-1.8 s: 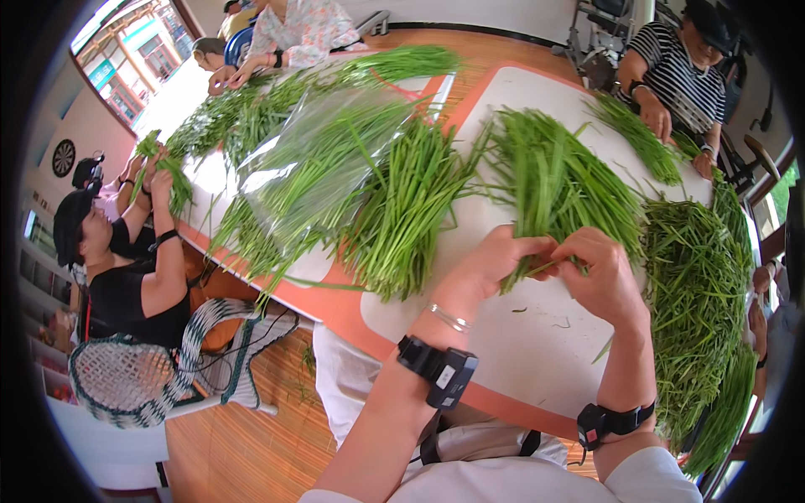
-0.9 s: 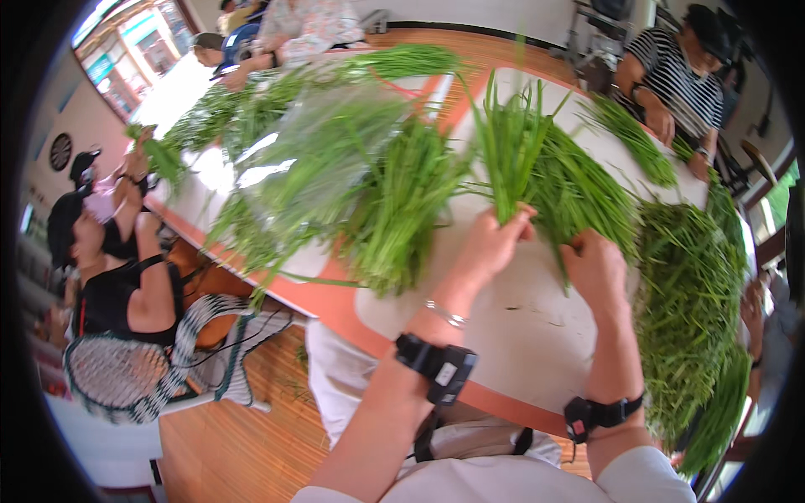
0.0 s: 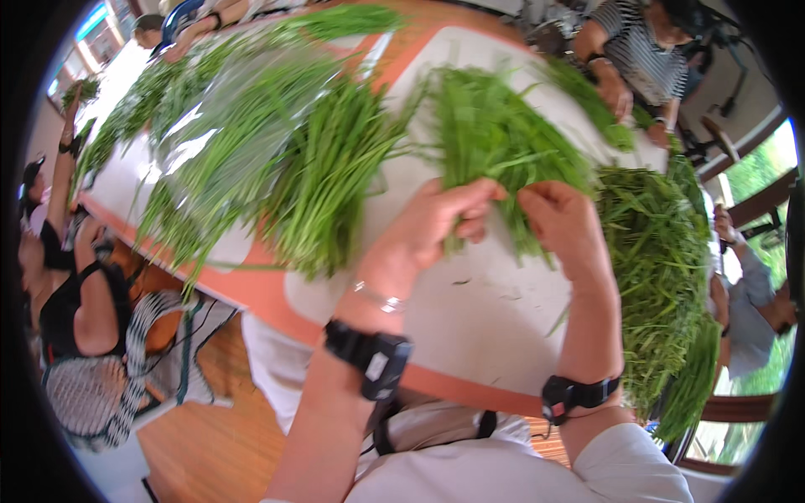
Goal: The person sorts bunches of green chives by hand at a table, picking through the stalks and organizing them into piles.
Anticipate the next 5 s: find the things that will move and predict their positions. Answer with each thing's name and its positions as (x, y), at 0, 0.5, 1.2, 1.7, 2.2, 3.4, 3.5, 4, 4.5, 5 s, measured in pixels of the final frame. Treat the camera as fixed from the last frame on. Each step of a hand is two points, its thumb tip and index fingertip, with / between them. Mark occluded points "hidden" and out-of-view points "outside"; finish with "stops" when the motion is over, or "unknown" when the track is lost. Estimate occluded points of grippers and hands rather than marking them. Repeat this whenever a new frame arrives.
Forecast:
large handful of green chives: (463, 151) (454, 149) (429, 138) (419, 143) (477, 159) (474, 164) (474, 164) (478, 165) (482, 170) (477, 166)
left hand: (488, 182)/(495, 197) (474, 183)/(480, 202) (470, 165)/(478, 176) (447, 160)/(445, 183) (491, 194)/(485, 210) (492, 202)/(486, 212) (492, 204)/(486, 214) (496, 209)/(490, 218) (499, 222)/(496, 225) (490, 205)/(496, 209)
right hand: (523, 198)/(520, 201) (514, 216)/(522, 218) (504, 220)/(515, 223) (472, 227)/(489, 224) (489, 220)/(488, 222) (507, 206)/(507, 220) (504, 207)/(506, 221) (496, 225)/(501, 225) (505, 209)/(505, 226) (492, 220)/(492, 232)

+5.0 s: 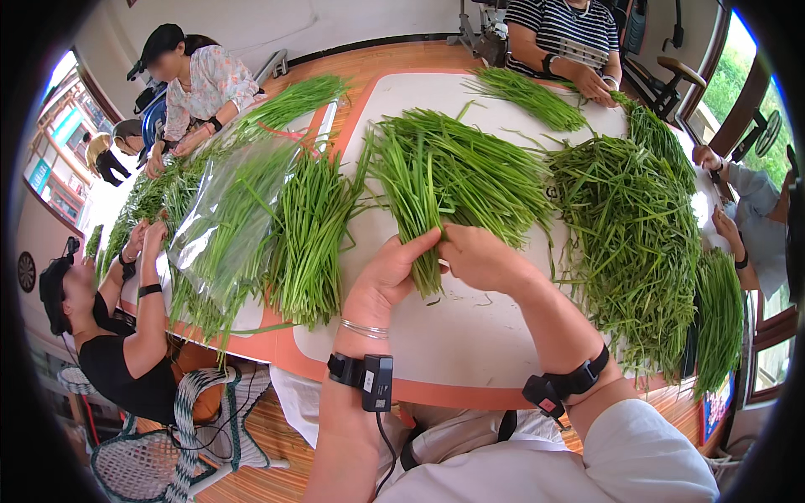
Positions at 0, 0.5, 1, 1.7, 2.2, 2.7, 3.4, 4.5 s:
large handful of green chives: (414, 201) (376, 200) (340, 158) (392, 183) (418, 193) (418, 198) (427, 208) (417, 198)
left hand: (435, 231)/(445, 232) (398, 234)/(410, 233) (355, 206)/(390, 198) (428, 205)/(431, 221) (457, 225)/(458, 225) (448, 232)/(451, 224) (447, 257)/(446, 254) (443, 235)/(447, 227)
right hand: (440, 243)/(448, 253) (459, 225)/(477, 197) (498, 184)/(496, 182) (492, 213)/(497, 198) (472, 213)/(463, 202) (454, 212)/(447, 201) (456, 209)/(451, 198) (455, 225)/(454, 216)

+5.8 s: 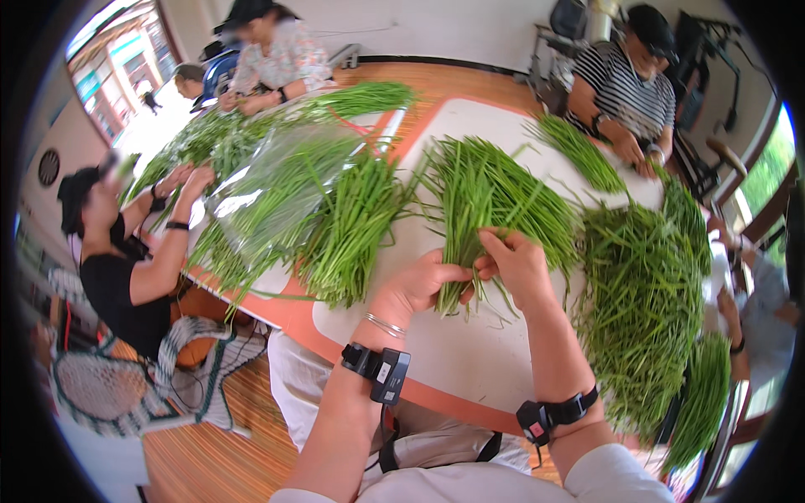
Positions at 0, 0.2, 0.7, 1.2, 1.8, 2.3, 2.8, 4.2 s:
large handful of green chives: (462, 224) (444, 224) (330, 139) (341, 195) hidden hidden hidden hidden
small bunch of green chives: hidden hidden hidden hidden (465, 228) (448, 228) (433, 218) (424, 215)
left hand: (469, 272)/(480, 265) (465, 269)/(474, 262) (342, 213)/(332, 201) (383, 246)/(334, 213) (462, 236)/(468, 243) (449, 231)/(456, 233) (438, 224)/(449, 224) (443, 235)/(448, 216)
right hand: (485, 234)/(480, 235) (475, 242)/(470, 237) (487, 229)/(480, 227) (481, 259)/(490, 247) (473, 244)/(473, 254) (467, 256)/(466, 262) (499, 228)/(493, 223) (485, 268)/(487, 268)

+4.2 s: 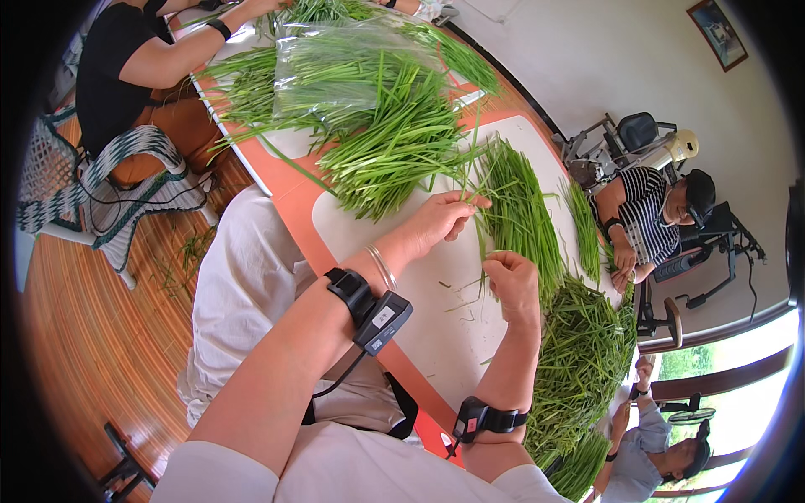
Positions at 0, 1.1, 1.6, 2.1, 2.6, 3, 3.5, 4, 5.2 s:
small bunch of green chives: (470, 186) (467, 196) (458, 182) (484, 234) (492, 251) (488, 226) (478, 205) (470, 197) (459, 195)
left hand: (476, 213)/(487, 202) (483, 217)/(481, 220) (477, 203)/(474, 206) (477, 263)/(488, 262) (480, 266)/(492, 285) (480, 240)/(486, 262) (482, 209)/(474, 225) (480, 220)/(473, 231) (473, 215)/(477, 216)
right hand: (487, 263)/(485, 264) (491, 236)/(489, 227) (533, 245)/(531, 242) (543, 241)/(538, 238) (530, 237)/(526, 231) (515, 238)/(515, 229) (532, 241)/(528, 228) (500, 221)/(485, 212) (525, 248)/(518, 251)

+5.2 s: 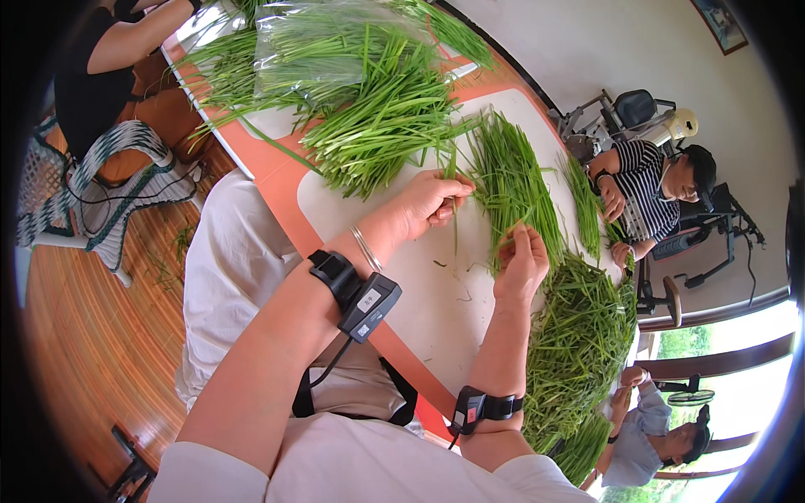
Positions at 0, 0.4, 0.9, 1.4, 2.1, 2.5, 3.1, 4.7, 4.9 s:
small bunch of green chives: (452, 169) (456, 182) (474, 200) (476, 198) (446, 166) (467, 185) (442, 158) (513, 238) (515, 241)
left hand: (467, 189)/(471, 190) (472, 181)/(481, 200) (487, 203)/(474, 226) (482, 202)/(475, 224) (454, 185)/(466, 190) (475, 202)/(478, 216) (457, 167)/(459, 188) (507, 223)/(510, 248) (506, 230)/(508, 256)
right hand: (523, 224)/(516, 227) (513, 225)/(512, 216) (492, 230)/(489, 213) (490, 228)/(486, 208) (564, 239)/(555, 239) (506, 215)/(491, 219) (474, 195)/(473, 188) (609, 237)/(598, 229) (604, 235)/(593, 227)

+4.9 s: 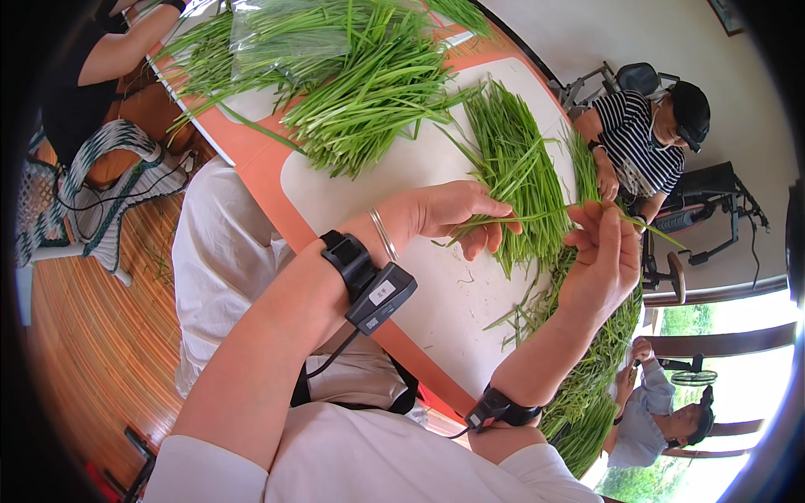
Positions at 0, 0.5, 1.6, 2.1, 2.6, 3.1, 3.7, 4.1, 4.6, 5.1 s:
small bunch of green chives: (518, 218) (448, 127) (484, 186) (470, 160) (485, 173) (469, 145) (482, 152) (476, 150) (478, 154) (472, 148)
left hand: (509, 206)/(511, 233) (464, 132)/(470, 146) (499, 189)/(503, 213) (490, 151)/(484, 182) (500, 195)/(499, 213) (487, 162)/(486, 174) (500, 173)/(488, 193) (496, 173)/(482, 184) (492, 180)/(487, 195) (483, 176)/(481, 186)
right hand: (615, 213)/(603, 204) (554, 208)/(555, 201) (499, 208)/(499, 213) (485, 226)/(494, 233) (501, 205)/(497, 217) (468, 227)/(478, 227) (495, 211)/(492, 213) (505, 207)/(500, 216) (472, 222)/(465, 235) (485, 243)/(500, 243)

